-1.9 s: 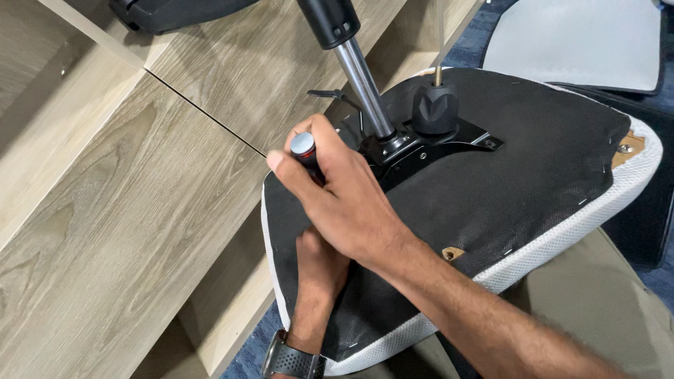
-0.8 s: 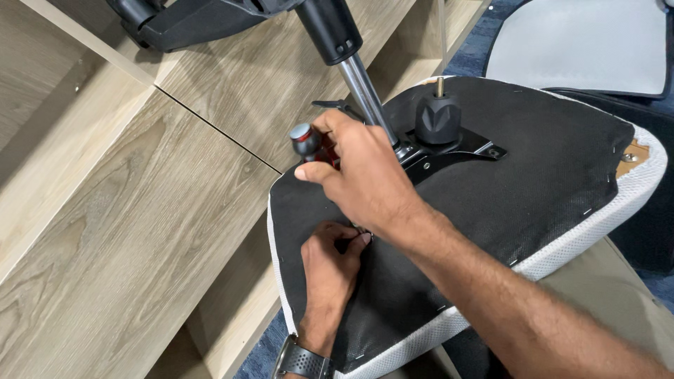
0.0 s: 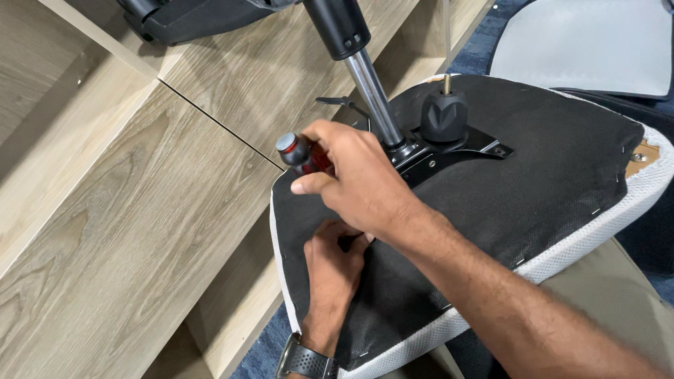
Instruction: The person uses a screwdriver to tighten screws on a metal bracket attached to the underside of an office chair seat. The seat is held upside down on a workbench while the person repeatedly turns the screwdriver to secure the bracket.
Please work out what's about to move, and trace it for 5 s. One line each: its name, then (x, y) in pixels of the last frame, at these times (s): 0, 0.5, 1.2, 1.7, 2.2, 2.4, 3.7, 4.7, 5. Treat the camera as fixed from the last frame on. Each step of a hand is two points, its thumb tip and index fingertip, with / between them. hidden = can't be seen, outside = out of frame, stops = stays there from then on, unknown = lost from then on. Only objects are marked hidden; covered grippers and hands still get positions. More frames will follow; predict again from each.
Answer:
red and black screwdriver: (311, 165) (313, 165) (330, 168) (330, 166) (330, 161) (328, 163) (334, 162) (330, 162) (329, 164)
right hand: (298, 184)/(302, 153) (296, 179)/(300, 149) (309, 184)/(326, 168) (307, 183)/(321, 161) (311, 180)/(327, 163) (321, 180)/(327, 156) (324, 180)/(328, 138) (306, 183)/(325, 142) (312, 176)/(314, 139)

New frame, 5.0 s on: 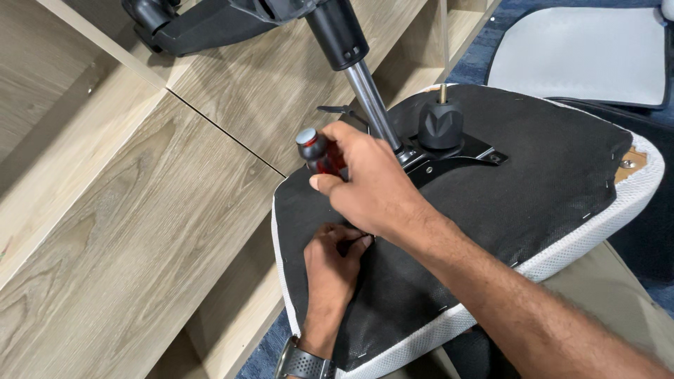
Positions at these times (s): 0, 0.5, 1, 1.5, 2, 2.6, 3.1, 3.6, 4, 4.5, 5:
red and black screwdriver: (325, 165) (336, 163) (341, 161) (330, 160) (326, 161) (328, 156) (325, 159) (318, 168) stops
right hand: (309, 176)/(311, 141) (327, 180)/(329, 170) (315, 178)/(329, 156) (301, 174)/(322, 126) (306, 178)/(324, 156) (314, 167)/(314, 134) (315, 178)/(321, 145) (300, 187)/(313, 153) (312, 181)/(319, 143) (299, 187)/(314, 151) (302, 187)/(309, 143)

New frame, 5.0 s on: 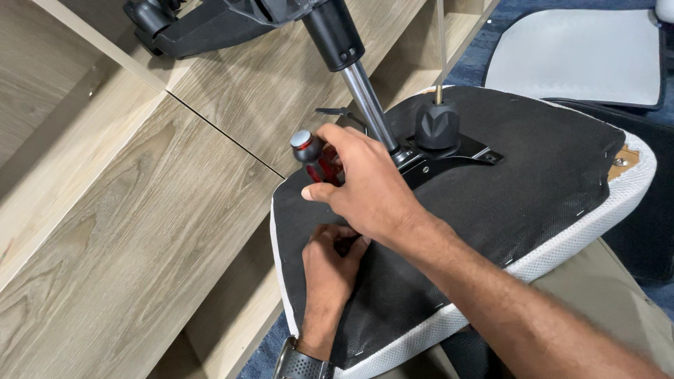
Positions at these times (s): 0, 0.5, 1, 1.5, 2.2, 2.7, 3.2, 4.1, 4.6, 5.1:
right hand: (301, 188)/(308, 145) (308, 188)/(322, 148) (315, 191)/(332, 164) (318, 183)/(325, 158) (312, 190)/(327, 167) (308, 187)/(328, 161) (313, 185)/(321, 160) (316, 184)/(319, 157) (322, 177)/(328, 155) (315, 182)/(317, 166)

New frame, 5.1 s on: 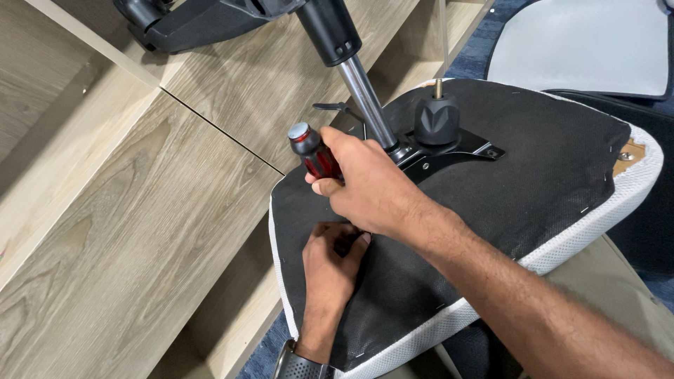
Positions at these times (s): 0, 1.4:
red and black screwdriver: (319, 162) (355, 170)
left hand: (367, 238)/(356, 234) (360, 251)/(340, 230)
right hand: (312, 181)/(314, 166) (348, 201)/(360, 152)

